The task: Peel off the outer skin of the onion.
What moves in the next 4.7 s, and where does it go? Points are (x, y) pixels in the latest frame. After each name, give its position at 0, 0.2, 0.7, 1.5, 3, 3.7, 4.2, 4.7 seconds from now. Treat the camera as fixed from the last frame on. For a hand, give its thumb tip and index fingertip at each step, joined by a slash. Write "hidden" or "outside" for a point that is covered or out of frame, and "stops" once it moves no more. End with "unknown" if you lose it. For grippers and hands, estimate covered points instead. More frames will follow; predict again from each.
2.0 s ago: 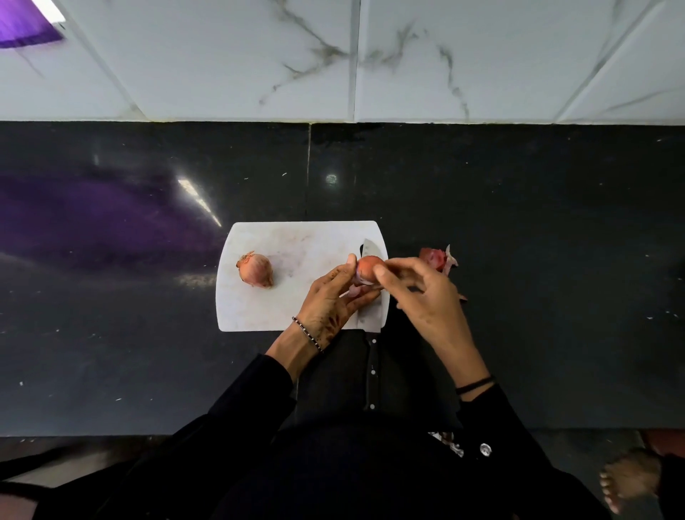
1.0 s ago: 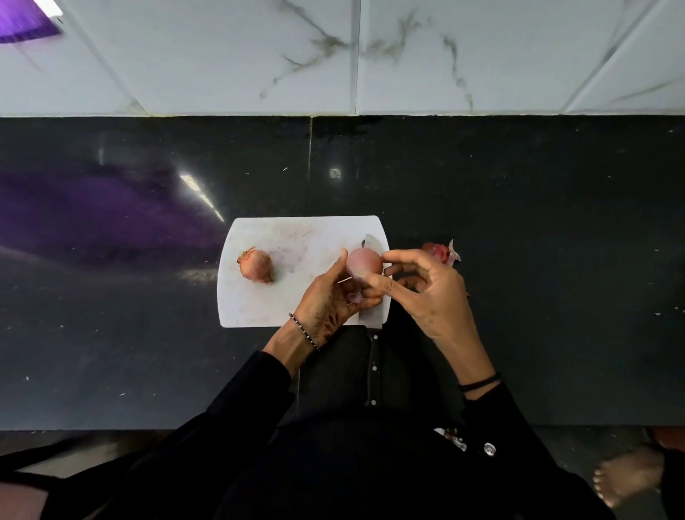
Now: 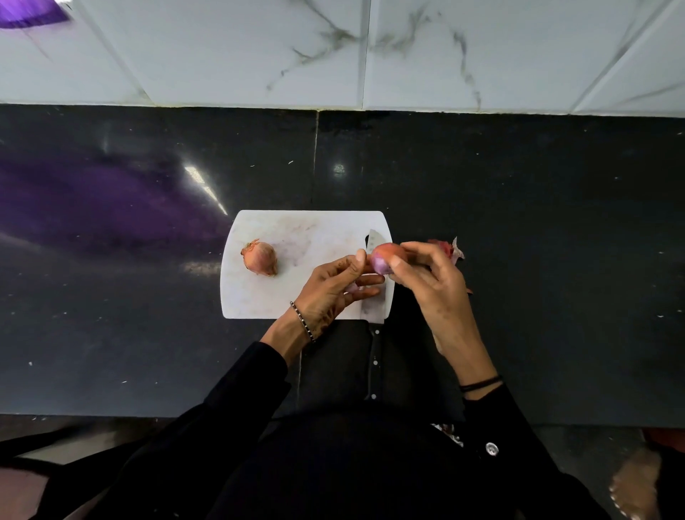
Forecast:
small red onion: (387, 258) (387, 258) (378, 260) (373, 262) (381, 262) (416, 257) (413, 254) (410, 255)
left hand: (361, 255)/(378, 265) (372, 265)/(384, 264) (375, 268)/(377, 256) (375, 273)/(369, 253) (381, 275)/(378, 256) (414, 271)/(411, 253) (423, 264)/(407, 245) (413, 266)/(405, 249)
right hand: (394, 259)/(400, 246) (399, 259)/(400, 252) (395, 263)/(394, 248) (386, 266)/(389, 266) (401, 259)/(399, 254) (447, 258)/(444, 252) (431, 260)/(431, 258) (414, 260)/(427, 262)

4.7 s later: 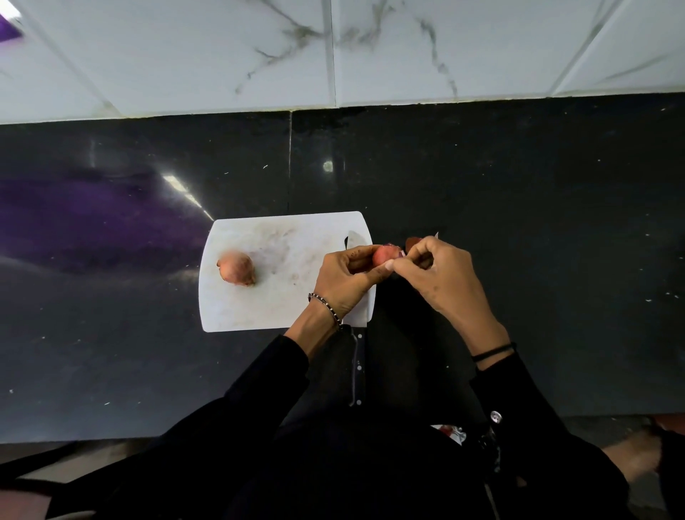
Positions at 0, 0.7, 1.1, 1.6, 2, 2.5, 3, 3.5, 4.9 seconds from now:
left hand: (391, 267)/(382, 250) (387, 264)/(373, 249) (386, 263)/(380, 253) (403, 255)/(399, 256) (384, 245)/(397, 254) (396, 253)/(394, 256) (398, 261)/(395, 261) (397, 254)/(397, 259) (385, 262)/(397, 255)
right hand: (390, 261)/(404, 263) (396, 260)/(396, 256) (398, 253)/(401, 261) (415, 257)/(409, 262) (438, 248)/(435, 252) (426, 256)/(424, 252) (410, 260)/(415, 249) (419, 256)/(418, 249) (442, 247)/(432, 245)

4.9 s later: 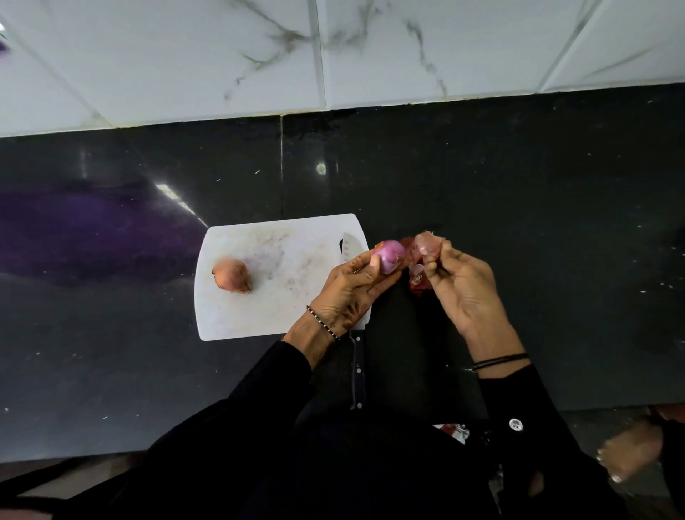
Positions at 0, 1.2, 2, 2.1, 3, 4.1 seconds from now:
left hand: (381, 263)/(393, 256) (384, 259)/(397, 257) (385, 259)/(406, 262) (382, 257)/(405, 258) (379, 255)/(397, 257) (377, 259)/(393, 264)
right hand: (437, 247)/(427, 245) (400, 266)/(400, 266) (421, 250)/(416, 234) (410, 256)/(402, 235) (394, 272)/(394, 248) (409, 250)/(404, 251)

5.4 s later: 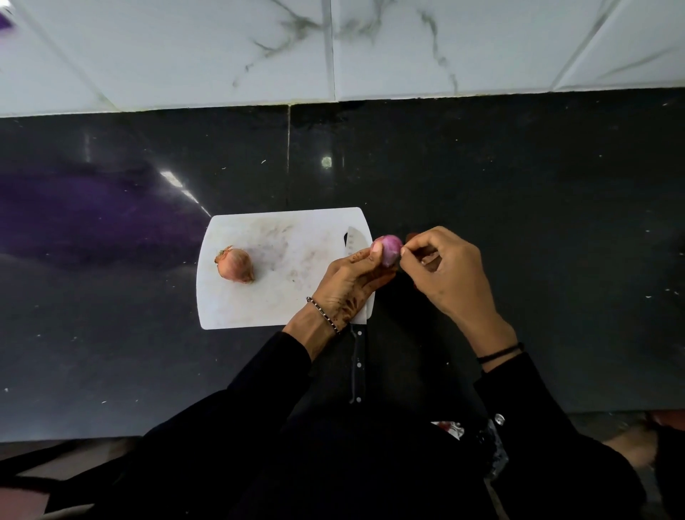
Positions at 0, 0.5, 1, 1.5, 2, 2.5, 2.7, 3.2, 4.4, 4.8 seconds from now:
small red onion: (387, 250) (383, 248) (388, 254) (387, 251) (392, 258) (388, 255) (383, 252) (379, 262) stops
left hand: (382, 249)/(394, 255) (366, 241)/(386, 251) (373, 252)/(391, 251) (382, 255)/(391, 245) (388, 263)/(391, 242) (385, 262)/(389, 239) (381, 257)/(386, 242) (379, 235)/(392, 271) (383, 232)/(390, 262) (384, 235)/(382, 269)
right hand: (402, 252)/(406, 252) (438, 243)/(440, 268) (427, 263)/(417, 251) (392, 245)/(401, 244) (414, 237)/(409, 249) (410, 251)/(410, 249) (403, 258)/(403, 247) (378, 276)/(388, 261) (373, 273)/(381, 260) (373, 272)/(377, 261)

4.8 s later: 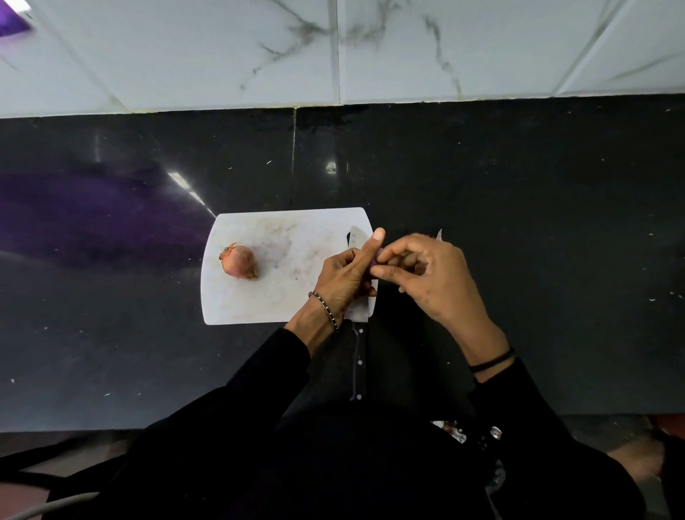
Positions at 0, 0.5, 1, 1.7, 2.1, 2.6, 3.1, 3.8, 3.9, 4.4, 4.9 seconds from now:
small red onion: (378, 261) (374, 256) (371, 266) (360, 258) (367, 255) (366, 253) (366, 257) stops
left hand: (385, 232)/(383, 266) (371, 224)/(392, 255) (377, 233)/(379, 266) (357, 228)/(374, 265) (361, 224)/(382, 261) (362, 223)/(380, 255) (370, 227)/(373, 258) (378, 226)/(383, 257) (375, 226)/(386, 255) (373, 226)/(389, 261) (379, 230)/(384, 262)
right hand: (374, 269)/(378, 258) (369, 266)/(379, 246) (377, 266)/(373, 264) (376, 280)/(390, 274) (392, 252)/(384, 245) (378, 260)/(377, 244) (371, 264)/(372, 257) (366, 272)/(377, 251) (367, 272)/(378, 251) (364, 271)/(378, 253) (362, 272)/(375, 259)

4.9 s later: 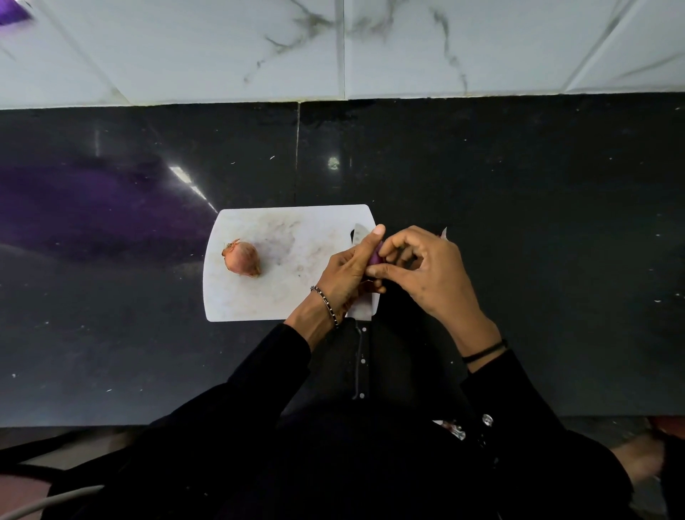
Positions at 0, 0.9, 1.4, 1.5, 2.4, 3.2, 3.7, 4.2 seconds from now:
left hand: (385, 228)/(389, 260) (377, 224)/(385, 262) (384, 231)/(381, 273) (385, 233)/(385, 275) (367, 224)/(392, 262) (387, 223)/(385, 270) (376, 221)/(389, 269) (388, 228)/(396, 267)
right hand: (368, 270)/(380, 257) (383, 256)/(377, 246) (380, 267)/(388, 264) (379, 264)/(388, 261) (410, 261)/(407, 255) (388, 262)/(397, 252) (398, 254)/(398, 250) (400, 257)/(401, 255)

